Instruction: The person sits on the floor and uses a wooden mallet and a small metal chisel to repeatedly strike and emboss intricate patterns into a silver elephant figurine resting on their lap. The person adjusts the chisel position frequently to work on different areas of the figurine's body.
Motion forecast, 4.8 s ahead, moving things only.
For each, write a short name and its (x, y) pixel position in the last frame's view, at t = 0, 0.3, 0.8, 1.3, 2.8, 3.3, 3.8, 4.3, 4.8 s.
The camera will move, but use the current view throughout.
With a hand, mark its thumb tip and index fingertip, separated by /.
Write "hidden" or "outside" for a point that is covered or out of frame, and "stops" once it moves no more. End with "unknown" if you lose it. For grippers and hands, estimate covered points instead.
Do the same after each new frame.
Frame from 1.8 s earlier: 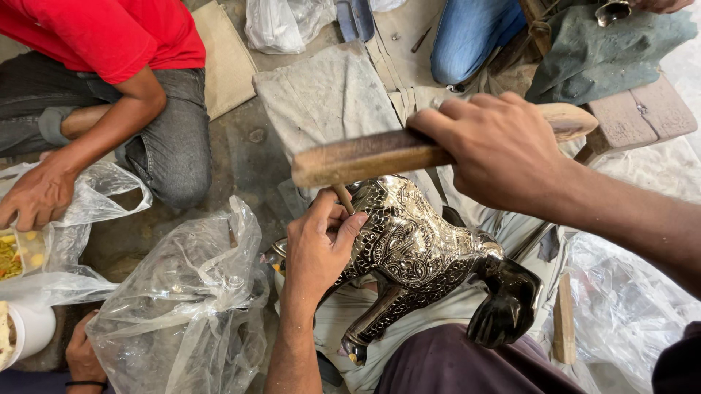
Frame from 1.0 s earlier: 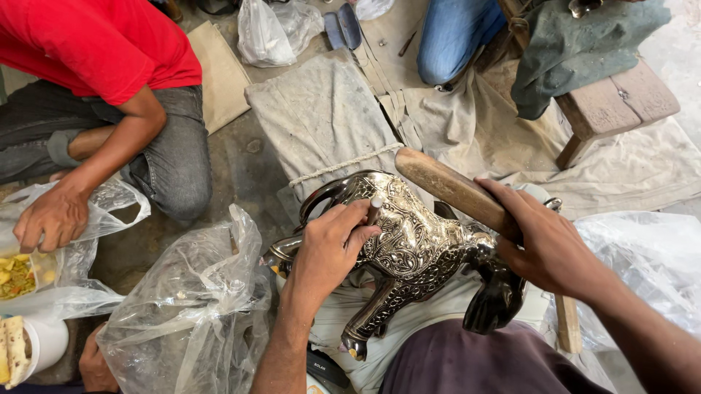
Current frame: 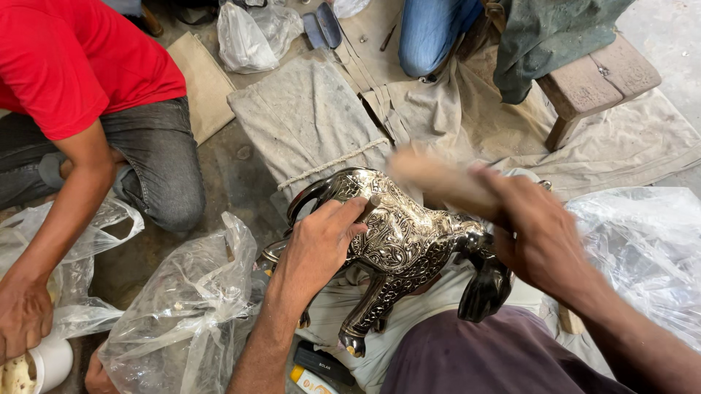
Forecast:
wooden stick mallet: (476, 197) (483, 204) (495, 194) (487, 206) (436, 156) (424, 150) (437, 156) (469, 172) (457, 178)
small metal chisel: (368, 208) (368, 211) (370, 209) (370, 213) (332, 221) (336, 219) (337, 217) (339, 222) (341, 214)
left hand: (365, 226)/(365, 200) (365, 227)/(365, 202) (365, 226)/(367, 200) (363, 226)/(370, 204) (350, 221)/(334, 223) (352, 227)/(335, 210) (351, 229)/(338, 213) (352, 229)/(336, 215) (351, 229)/(337, 204)
right hand: (505, 217)/(478, 173) (506, 226)/(490, 177) (500, 235)/(502, 178) (505, 234)/(496, 178) (442, 153)/(407, 134) (453, 155)/(414, 127) (467, 163)/(431, 134) (472, 170)/(447, 149) (466, 177)/(440, 152)

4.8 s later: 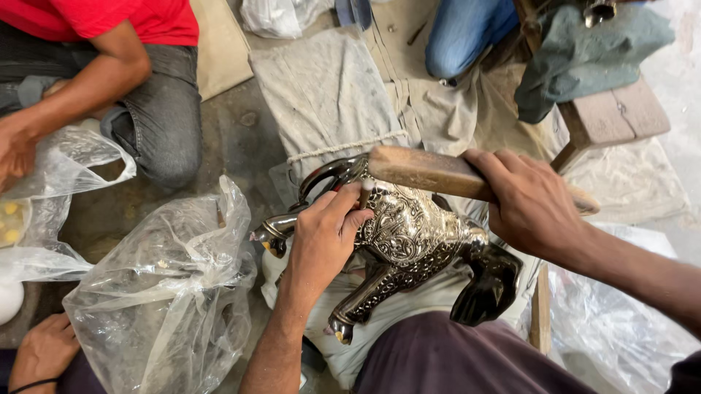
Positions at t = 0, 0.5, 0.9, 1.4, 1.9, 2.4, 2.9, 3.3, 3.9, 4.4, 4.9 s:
wooden stick mallet: (482, 183) (496, 162) (445, 156) (486, 155) (476, 155) (453, 167) (472, 173) (486, 122) (440, 169) (504, 184) (471, 200)
small metal chisel: (365, 196) (338, 206) (338, 217) (342, 218) (346, 219) (346, 216) (350, 212) (356, 201) (338, 229) stops
left hand: (372, 212)/(362, 184) (356, 214)/(342, 203) (358, 220)/(345, 220) (358, 223)/(346, 214) (363, 223)/(347, 227) (362, 223)/(347, 216) (363, 220)/(350, 209) (369, 217)/(356, 195) (356, 232)/(344, 231) (355, 237)/(342, 228) (353, 240)/(344, 236)
right hand: (491, 184)/(471, 154) (491, 156)/(478, 138) (463, 164)/(432, 126) (467, 152)/(425, 140) (469, 155)/(441, 141) (469, 163)/(447, 143) (488, 163)/(468, 143) (496, 165)/(489, 117) (471, 172)/(435, 137) (454, 183)/(429, 165) (460, 192)/(444, 171)

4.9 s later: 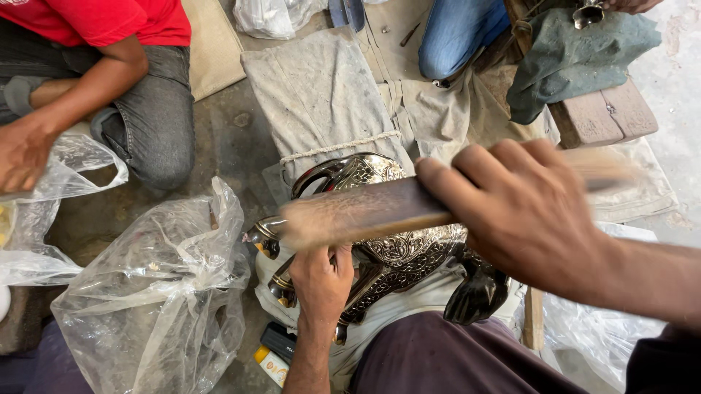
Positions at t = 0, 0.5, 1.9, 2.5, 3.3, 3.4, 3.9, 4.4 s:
wooden stick mallet: (460, 197) (470, 183) (503, 238) (498, 237) (482, 254) (483, 252) (507, 224) (518, 252)
small metal chisel: (329, 228) (329, 227) (315, 303) (308, 292) (341, 258) (346, 258) (288, 256) (270, 225)
silver elephant figurine: (392, 235) (392, 235) (383, 218) (385, 217) (383, 229) (385, 225) (365, 224) (371, 225)
left hand: (344, 239)/(336, 235) (345, 232)/(333, 225) (333, 292)/(320, 294) (328, 280)/(314, 281) (346, 265)/(338, 268) (349, 269)/(341, 265) (312, 254)/(294, 250) (273, 233)/(264, 229)
right hand: (450, 189)/(434, 168) (463, 185)/(435, 158) (497, 250)/(487, 236) (503, 222)/(478, 232) (482, 232)/(465, 243) (480, 228)/(464, 242) (490, 224)/(499, 223) (500, 261)/(517, 243)

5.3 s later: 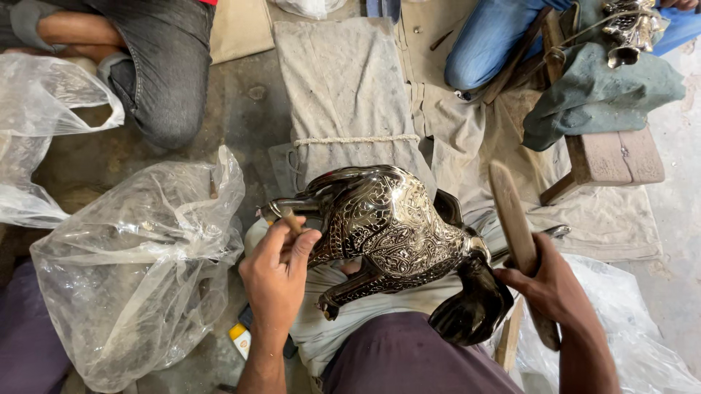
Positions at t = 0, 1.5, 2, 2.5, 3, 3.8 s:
wooden stick mallet: (522, 254) (493, 190) (489, 193) (506, 176) (479, 197) (506, 220)
small metal chisel: (295, 225) (367, 228) (367, 225) (369, 224) (370, 226) hidden
left hand: (314, 233)/(301, 219) (377, 234)/(374, 215) (375, 236)/(373, 212) (374, 238)/(373, 213) (374, 239)/(375, 212) (369, 240)/(376, 222)
right hand: (497, 273)/(523, 240) (496, 186)/(485, 171) (504, 203)/(493, 173) (487, 209)/(482, 172) (490, 216)/(482, 186) (510, 210)/(506, 198)

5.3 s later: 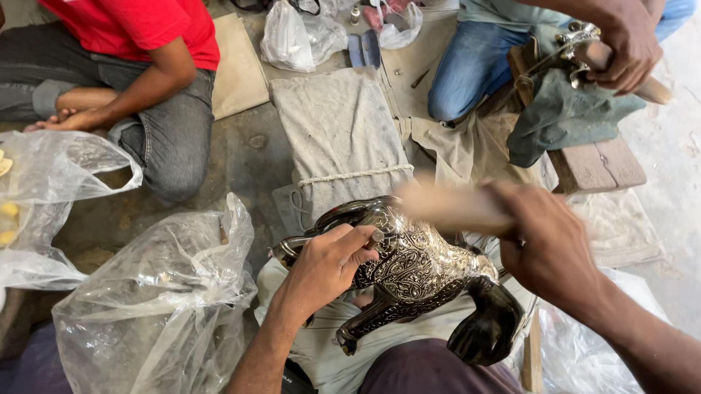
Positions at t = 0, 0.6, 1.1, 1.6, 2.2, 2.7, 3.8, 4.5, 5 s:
wooden stick mallet: (493, 210) (493, 172) (440, 162) (457, 169) (378, 211) (436, 197) (509, 238) (555, 303) (520, 287)
small metal chisel: (373, 239) (322, 231) (327, 231) (329, 241) (333, 256) (335, 257) (359, 237) (397, 251) (387, 240)
left hand: (378, 253)/(376, 228) (348, 235)/(336, 234) (347, 233)/(336, 232) (347, 237)/(335, 240) (354, 251)/(341, 246) (353, 251)/(342, 245) (372, 251)/(365, 231) (377, 252)/(401, 242) (386, 255)/(388, 229)
right hand: (508, 226)/(493, 185) (476, 176)/(456, 155) (392, 176)/(370, 145) (442, 185)/(402, 151) (394, 197)/(364, 180) (384, 213)/(361, 178) (496, 261)/(515, 251) (513, 295)/(534, 279) (501, 315)/(523, 281)

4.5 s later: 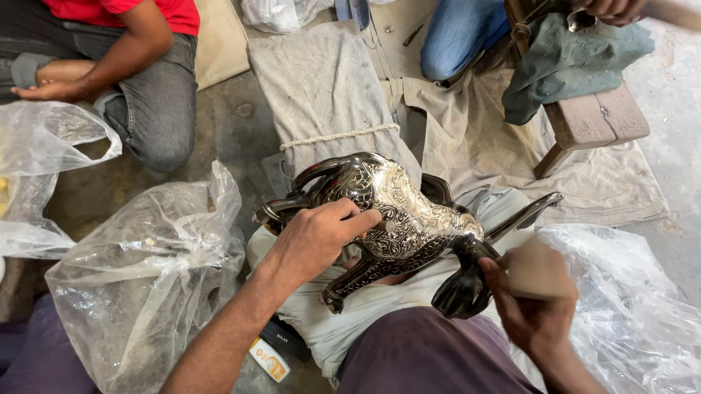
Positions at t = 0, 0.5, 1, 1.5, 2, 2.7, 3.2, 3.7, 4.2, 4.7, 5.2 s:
wooden stick mallet: (533, 274) (500, 259) (527, 240) (488, 247) (488, 248) (491, 252) (493, 250) (497, 233) (449, 163) (300, 180) (375, 158)
small metal chisel: (375, 222) (363, 210) (378, 219) (382, 216) (381, 215) (386, 215) (385, 216) (315, 211) (301, 217) (305, 215) (312, 222)
left hand: (354, 223)/(379, 213) (362, 225)/(363, 199) (362, 226)/(375, 209) (359, 224)/(376, 212) (354, 224)/(377, 213) (362, 226)/(381, 213) (357, 221)/(383, 211) (328, 216)/(319, 198) (322, 216)/(308, 210) (324, 214)/(308, 209) (326, 213)/(316, 213)
right hand: (491, 266)/(514, 250) (479, 287)/(505, 254) (480, 254)/(504, 223) (488, 255)/(499, 224) (486, 261)/(499, 226) (478, 263)/(503, 230) (488, 258)/(505, 233) (483, 260)/(504, 224) (436, 168)/(413, 134) (320, 188)/(295, 145) (327, 186)/(293, 142)

